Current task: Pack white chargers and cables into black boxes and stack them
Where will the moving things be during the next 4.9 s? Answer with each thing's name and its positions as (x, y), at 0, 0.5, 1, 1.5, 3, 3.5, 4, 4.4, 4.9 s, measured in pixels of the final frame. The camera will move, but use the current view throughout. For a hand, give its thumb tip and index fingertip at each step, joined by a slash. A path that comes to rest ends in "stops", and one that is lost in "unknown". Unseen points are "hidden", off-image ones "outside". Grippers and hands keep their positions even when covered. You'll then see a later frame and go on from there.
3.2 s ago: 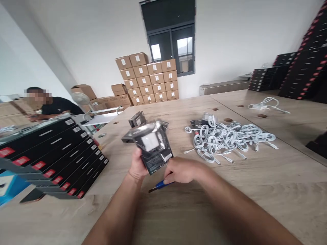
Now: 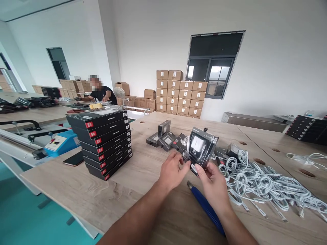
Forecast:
black charger box: (200, 150) (194, 153) (185, 160) (187, 160) hidden hidden (156, 190) (155, 186) (172, 182)
blue utility knife: (206, 208) (206, 208) (206, 208) (206, 208) (206, 208) (206, 208) (206, 208) (210, 203) outside
clear plastic wrap: (200, 149) (195, 150) (185, 159) (192, 159) outside hidden hidden hidden hidden
left hand: (188, 162)/(183, 165) (175, 156)/(173, 162) (176, 148)/(183, 160) (184, 155)/(188, 160) unknown
right hand: (197, 165)/(197, 164) (199, 164)/(195, 165) (193, 167)/(188, 172) (197, 169)/(196, 173) outside unknown

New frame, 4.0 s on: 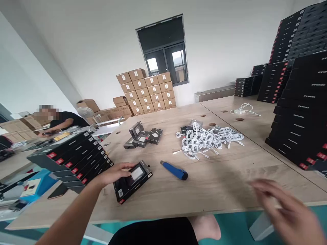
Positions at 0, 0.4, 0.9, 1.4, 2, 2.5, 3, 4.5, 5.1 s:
black charger box: (133, 181) (134, 179) (136, 168) (137, 178) (148, 179) (144, 178) (148, 177) (136, 172) (115, 181)
blue utility knife: (175, 171) (168, 170) (228, 174) stops
left hand: (133, 171)/(137, 165) (151, 177)/(141, 162) (149, 176)/(145, 153) (150, 191)/(149, 163) (160, 182)/(155, 167) (159, 171)/(157, 166) (160, 186)/(153, 162) (147, 172)/(148, 153) (130, 162)/(127, 148)
right hand: (234, 185)/(228, 179) (176, 176)/(168, 169) (182, 171)/(175, 161) (148, 176)/(143, 170) unknown

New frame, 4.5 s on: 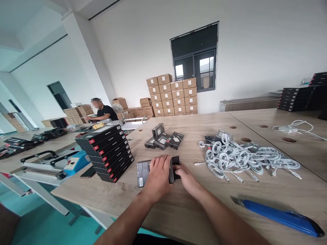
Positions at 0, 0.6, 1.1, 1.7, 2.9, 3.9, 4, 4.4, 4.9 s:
black charger box: (156, 172) (136, 176) (132, 177) (132, 177) (132, 177) (132, 177) (132, 177) (132, 177) (135, 176)
clear tray with white charger: hidden (176, 160) (175, 160) (171, 160) (173, 161) (173, 166) (175, 166) (183, 171) (182, 159)
coiled white cable: hidden (167, 165) (176, 168) (172, 170) (179, 170) (188, 162) (204, 151) hidden hidden
left hand: (167, 176)/(172, 156) (153, 161)/(151, 146) (174, 163)/(178, 157) (171, 163)/(172, 157) (171, 165)/(173, 155) (173, 169)/(176, 157) (173, 168)/(177, 157) (178, 172)/(182, 164) (149, 176)/(151, 164)
right hand: (175, 171)/(169, 170) (191, 152)/(190, 154) (186, 157)/(185, 158) (174, 176)/(175, 173) (178, 168)/(175, 159) (184, 158)/(179, 151) (200, 151)/(198, 141) (192, 149)/(194, 145) (193, 150)/(192, 151)

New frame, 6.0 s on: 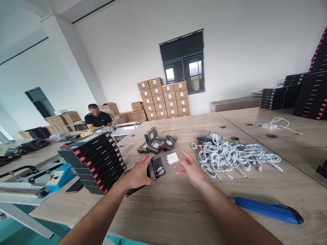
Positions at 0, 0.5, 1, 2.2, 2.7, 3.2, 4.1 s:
black charger box: (143, 175) (153, 170) hidden (175, 165) (178, 165) (178, 164) (80, 138)
clear tray with white charger: (169, 162) (173, 157) (179, 145) hidden hidden hidden hidden
left hand: (155, 181)/(155, 153) (162, 177)/(164, 150) unknown
right hand: (178, 158)/(181, 150) (174, 161)/(173, 159) (191, 145)/(188, 145) (183, 154)/(183, 152) (183, 155)/(182, 155) unknown

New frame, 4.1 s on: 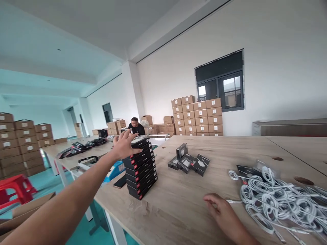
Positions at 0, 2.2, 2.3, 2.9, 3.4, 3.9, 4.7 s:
blue utility knife: hidden hidden (266, 225) (211, 188) (212, 188) (211, 188) (214, 186)
black charger box: (201, 164) (195, 178) (195, 176) (194, 174) (195, 175) (195, 175) (201, 184)
clear plastic wrap: hidden (198, 178) (198, 176) (196, 175) (197, 175) (197, 175) (203, 184)
left hand: (147, 146)/(144, 132) (188, 168)/(199, 171) (188, 169)/(198, 171) (188, 170)/(194, 170) (188, 170)/(197, 171) (187, 169)/(198, 170) (192, 170)/(209, 180)

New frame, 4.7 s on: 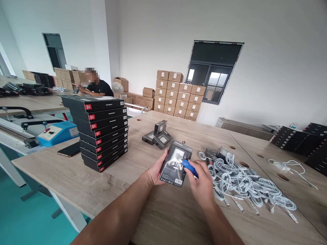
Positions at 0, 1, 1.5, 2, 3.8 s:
blue utility knife: (190, 167) (185, 165) (185, 178) (193, 177) (194, 188)
black charger box: (175, 164) (170, 152) (173, 151) (171, 156) (177, 160)
clear plastic wrap: (175, 164) (170, 152) (173, 151) (171, 156) (208, 168)
left hand: (167, 149)/(181, 161) (172, 156)/(172, 149) (180, 163)/(178, 157) (170, 153)/(174, 152) (173, 154)/(178, 155)
right hand: (188, 168)/(187, 162) (184, 167)/(184, 162) (183, 164)/(183, 165) (190, 164)/(190, 166) (210, 158)/(214, 167)

